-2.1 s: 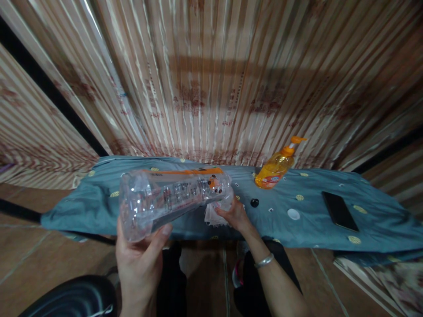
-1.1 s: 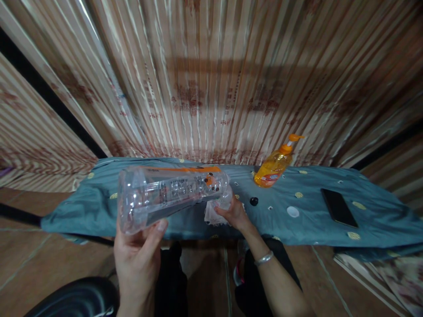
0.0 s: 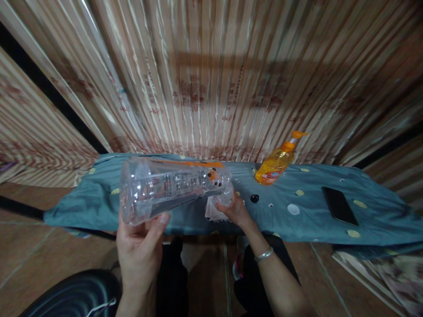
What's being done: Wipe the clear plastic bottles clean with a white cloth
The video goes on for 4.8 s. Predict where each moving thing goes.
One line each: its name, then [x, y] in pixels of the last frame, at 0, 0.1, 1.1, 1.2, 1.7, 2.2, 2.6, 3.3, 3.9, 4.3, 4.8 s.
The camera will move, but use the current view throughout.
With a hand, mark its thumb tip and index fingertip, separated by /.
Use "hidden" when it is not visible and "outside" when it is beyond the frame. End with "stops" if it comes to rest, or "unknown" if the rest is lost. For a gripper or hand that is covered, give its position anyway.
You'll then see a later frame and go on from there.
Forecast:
large clear bottle with orange label: [175, 188] [175, 187] [174, 185] [174, 185] [175, 184] [175, 183] [176, 183] [177, 179] [177, 176] stops
left hand: [169, 207]/[146, 185] [169, 207]/[146, 185] [170, 206]/[147, 186] [170, 205]/[147, 185] [171, 204]/[148, 185] [171, 204]/[148, 183] [174, 205]/[151, 187] [175, 202]/[150, 183] [174, 200]/[150, 180] [175, 199]/[150, 179] [180, 202]/[151, 173]

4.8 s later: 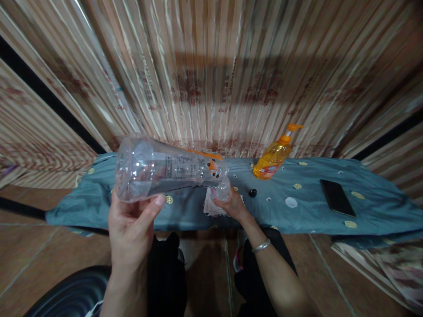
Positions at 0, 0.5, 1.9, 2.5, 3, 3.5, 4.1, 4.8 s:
large clear bottle with orange label: [169, 169] [169, 167] [167, 159] [168, 158] [168, 156] [169, 155] stops
left hand: [172, 197]/[143, 170] [169, 191]/[145, 167] [171, 188]/[139, 152] [171, 188]/[138, 149] [173, 186]/[140, 149] [172, 186]/[141, 148] [176, 184]/[145, 152] [175, 183]/[146, 152]

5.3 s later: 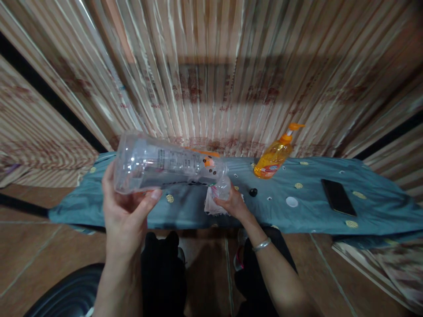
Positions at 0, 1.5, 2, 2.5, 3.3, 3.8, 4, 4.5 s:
large clear bottle with orange label: [169, 165] [195, 192] [184, 175] stops
black bottle cap: [253, 192] [253, 192] [253, 192] [253, 192] [251, 190] [250, 189] [237, 164] [223, 174]
left hand: [166, 193]/[124, 157] [184, 207]/[184, 201] [189, 188]/[186, 183] [183, 192]/[177, 185] [218, 190]/[216, 184] [223, 192]/[221, 185] stops
right hand: [215, 199]/[219, 182] [216, 197]/[219, 182] [216, 198]/[220, 183] [215, 198]/[219, 184] [236, 194]/[242, 174] [250, 192]/[246, 189] [237, 171]/[229, 161] [229, 176]/[222, 181]

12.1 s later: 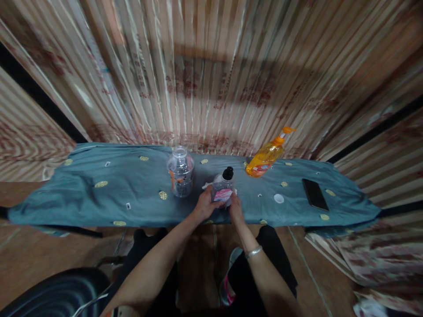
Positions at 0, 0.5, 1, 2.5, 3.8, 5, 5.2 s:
large clear bottle with orange label: [180, 173] [180, 173] [180, 173] [180, 173] [182, 167] [201, 177] [201, 177]
small clear bottle with pink label: [223, 188] [227, 186] [226, 180] [271, 175] [256, 181] stops
black bottle cap: [228, 173] [230, 167] [229, 162] [282, 161] [279, 164] stops
white bottle cap: [279, 198] [279, 198] [279, 198] [279, 198] [223, 183] [208, 167] [208, 167]
white cloth: [217, 188] [211, 179] [222, 205] [216, 202] stops
left hand: [222, 195]/[220, 188] [225, 193]/[222, 187] [223, 187]/[219, 180] [252, 211]/[251, 198] [185, 171]/[172, 157] [203, 182]/[197, 170] [203, 182]/[197, 170]
right hand: [232, 188]/[221, 191] [237, 176]/[221, 180] [225, 188]/[220, 195] [258, 175]/[274, 174] [217, 186]/[221, 178] [206, 174]/[213, 171] [205, 172]/[215, 166]

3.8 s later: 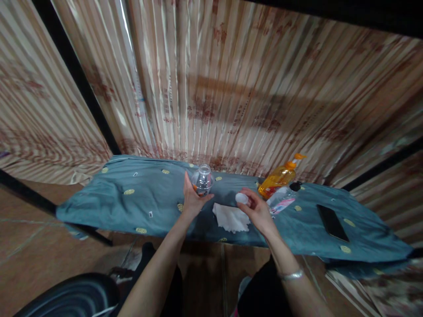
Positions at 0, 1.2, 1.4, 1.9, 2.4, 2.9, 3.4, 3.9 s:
large clear bottle with orange label: [202, 181] [219, 192] [219, 192] [219, 191] [217, 191] [218, 190] [223, 196] [232, 205]
white bottle cap: [242, 199] [229, 184] [229, 183] [228, 184] [226, 181] [226, 178] [225, 171] hidden
white cloth: [231, 217] [231, 217] [231, 217] [231, 217] [231, 217] [235, 215] [231, 176] [240, 177]
left hand: [206, 185]/[195, 172] [221, 197]/[216, 185] [221, 197]/[216, 185] [220, 196]/[215, 184] [219, 194]/[214, 183] [218, 192]/[212, 181] [226, 193]/[223, 186] [229, 197]/[226, 189]
right hand: [236, 201]/[238, 194] [228, 189]/[233, 187] [227, 188]/[235, 183] [229, 190]/[227, 183] [225, 185]/[225, 176] [226, 222]/[221, 212] [235, 188]/[232, 176] [246, 174]/[238, 176]

